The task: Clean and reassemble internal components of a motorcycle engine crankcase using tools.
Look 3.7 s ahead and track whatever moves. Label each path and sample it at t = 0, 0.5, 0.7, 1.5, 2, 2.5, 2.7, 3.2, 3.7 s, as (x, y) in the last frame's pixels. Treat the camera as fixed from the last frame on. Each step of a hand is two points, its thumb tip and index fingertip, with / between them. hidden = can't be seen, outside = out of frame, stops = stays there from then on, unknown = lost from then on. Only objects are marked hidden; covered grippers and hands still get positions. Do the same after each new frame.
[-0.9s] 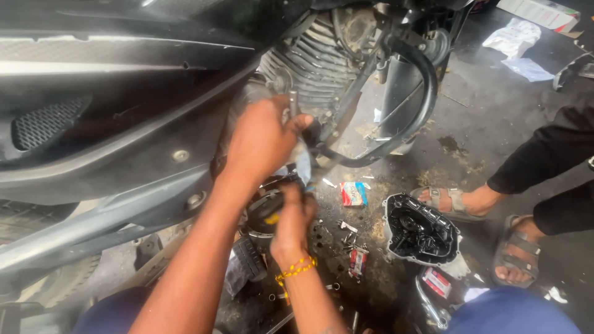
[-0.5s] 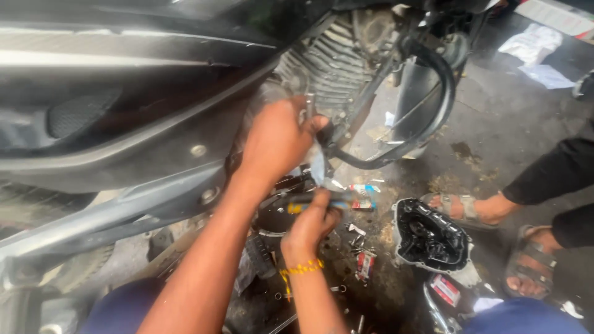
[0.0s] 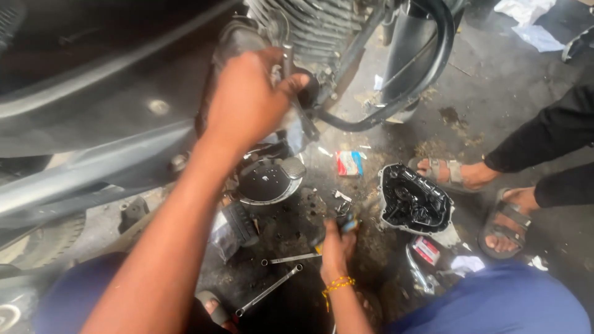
pliers with yellow and black handles: (336, 230) (317, 280) (327, 264) stops
pale blue rag: (293, 130) (288, 126) (287, 127) (265, 131) (257, 123) (254, 135) stops
left hand: (309, 80)/(287, 63) (304, 85)/(287, 76) (310, 82)/(294, 77) (293, 107)/(265, 90) (282, 79)/(257, 82) (281, 86)/(252, 96) (287, 88)/(250, 89) (285, 94)/(248, 96) (284, 93)/(250, 87)
right hand: (330, 217)/(333, 218) (312, 269)/(326, 277) (342, 230)/(347, 232) (363, 214)/(369, 211) (323, 136)/(326, 123) (304, 103)/(302, 96) (302, 108)/(301, 99) (302, 109)/(300, 100) (304, 106)/(296, 96)

